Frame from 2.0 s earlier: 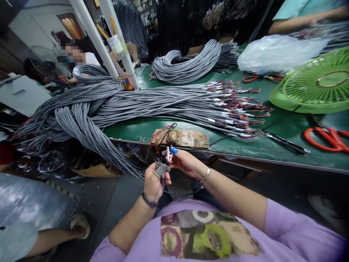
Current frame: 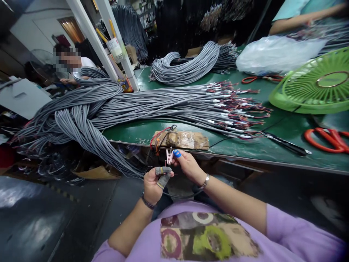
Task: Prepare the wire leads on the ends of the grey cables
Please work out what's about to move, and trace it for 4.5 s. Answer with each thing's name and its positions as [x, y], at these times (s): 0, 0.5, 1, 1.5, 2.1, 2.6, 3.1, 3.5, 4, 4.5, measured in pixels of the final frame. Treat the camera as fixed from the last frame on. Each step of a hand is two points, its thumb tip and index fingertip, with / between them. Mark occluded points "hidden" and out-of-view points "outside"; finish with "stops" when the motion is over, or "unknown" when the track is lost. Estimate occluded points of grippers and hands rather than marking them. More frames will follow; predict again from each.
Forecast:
single grey cable: [165, 188] [165, 188] [158, 197] [158, 204] [152, 208] [156, 202] stops
bunch of grey cables: hidden hidden hidden hidden hidden hidden [134, 120] [137, 128] [145, 132] [174, 160]
left hand: [170, 174]/[170, 170] [172, 173]/[171, 170] [158, 180]/[157, 177] [149, 181]/[148, 176] [155, 171]/[148, 161] [141, 151]/[139, 141] [139, 121]/[139, 114] [135, 133]/[137, 128] [144, 137]/[144, 134] [168, 164]/[171, 158]
right hand: [173, 151]/[171, 159] [172, 147]/[167, 156] [186, 155]/[182, 160] [188, 158]/[184, 162] [191, 155]/[190, 157] [208, 132]/[204, 133] [207, 134]/[201, 134] [207, 135]/[201, 136] [206, 136]/[201, 136] [204, 167]/[191, 148]

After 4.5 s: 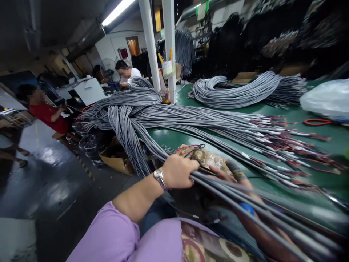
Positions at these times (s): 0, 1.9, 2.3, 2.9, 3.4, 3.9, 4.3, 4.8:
bunch of grey cables: [197, 175] [187, 195] [171, 192] [168, 184] [172, 186] [179, 187] [173, 181] [178, 186]
left hand: [190, 176]/[194, 172] [193, 217]/[195, 218] [180, 199]/[183, 205] [179, 187]/[183, 185] [186, 191]/[187, 201] [193, 195]/[189, 202] [186, 186]/[186, 193] [193, 195]/[188, 196]

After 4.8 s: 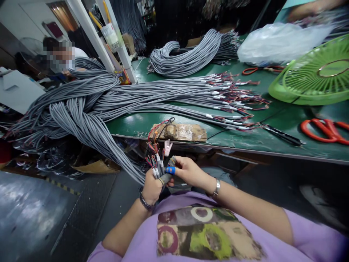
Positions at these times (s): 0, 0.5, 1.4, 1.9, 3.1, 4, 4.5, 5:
bunch of grey cables: [158, 170] [165, 177] [154, 171] [155, 170] [151, 171] [155, 169] [164, 176] [166, 177]
left hand: [174, 172]/[171, 174] [178, 183]/[176, 192] [167, 170]/[168, 176] [168, 170]/[168, 175] [164, 167]/[167, 176] [169, 171]/[169, 183] [178, 183]/[172, 193] [181, 188]/[173, 194]
right hand: [165, 170]/[172, 170] [170, 163]/[175, 167] [165, 168]/[170, 170] [165, 171]/[170, 170] [166, 173]/[172, 174] [166, 166]/[170, 167] [172, 175]/[172, 177] [170, 179]/[169, 181]

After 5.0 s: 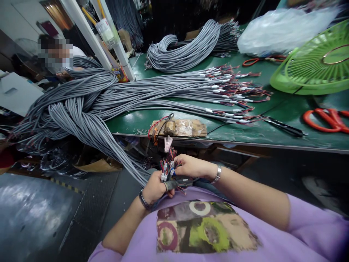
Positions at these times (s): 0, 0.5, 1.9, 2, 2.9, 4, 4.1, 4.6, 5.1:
bunch of grey cables: [167, 173] [154, 167] [157, 157] [156, 158] [154, 154] [153, 155] [153, 155] [154, 155] [150, 159]
left hand: [182, 184]/[174, 190] [168, 172]/[165, 177] [170, 161]/[168, 164] [169, 162]/[166, 166] [167, 157]/[166, 159] [166, 156]/[165, 160] [166, 155]/[166, 159] [167, 157]/[167, 160] [163, 158]/[163, 163]
right hand: [171, 175]/[170, 177] [175, 148]/[173, 158] [171, 135]/[165, 145] [170, 136]/[165, 145] stops

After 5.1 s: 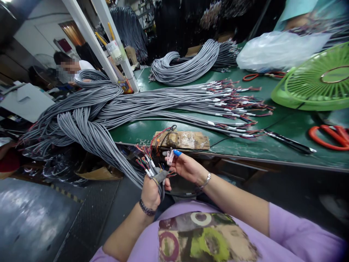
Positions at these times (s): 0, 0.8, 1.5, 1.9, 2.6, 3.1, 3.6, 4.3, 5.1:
bunch of grey cables: [152, 171] [157, 168] [152, 170] [152, 169] [154, 169] [154, 175] [162, 178] [156, 170] [154, 174]
left hand: [165, 171]/[165, 176] [170, 169]/[169, 173] [165, 169]/[165, 175] [164, 167]/[166, 172] [167, 167]/[168, 174] [167, 172]/[169, 180] [176, 182]/[174, 192] [168, 167]/[169, 176] [168, 171]/[168, 179]
right hand: [173, 151]/[168, 155] [172, 148]/[169, 154] [173, 150]/[168, 156] [172, 149]/[169, 156] [173, 150]/[170, 157] [173, 166]/[173, 172] [170, 178]/[175, 179] [173, 150]/[172, 159] [172, 148]/[167, 155]

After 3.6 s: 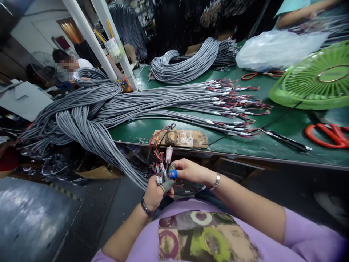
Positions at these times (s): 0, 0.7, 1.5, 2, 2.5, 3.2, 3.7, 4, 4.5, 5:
bunch of grey cables: [161, 176] [155, 168] [153, 172] [152, 167] [153, 167] [163, 175] [158, 173] [161, 176] [152, 169] [155, 169]
left hand: [174, 179]/[173, 189] [167, 165]/[168, 173] [166, 169]/[167, 177] [164, 164]/[165, 170] [165, 164]/[166, 171] [176, 178]/[175, 187] [172, 174]/[171, 182] [173, 177]/[172, 185] [164, 166]/[166, 173] [167, 166]/[168, 174]
right hand: [169, 176]/[174, 176] [172, 148]/[171, 157] [171, 146]/[166, 153] [172, 146]/[166, 154] [172, 144]/[166, 153] [167, 171]/[171, 173] [174, 173]/[179, 177] [168, 171]/[175, 175] [173, 146]/[168, 157] [171, 145]/[166, 154]

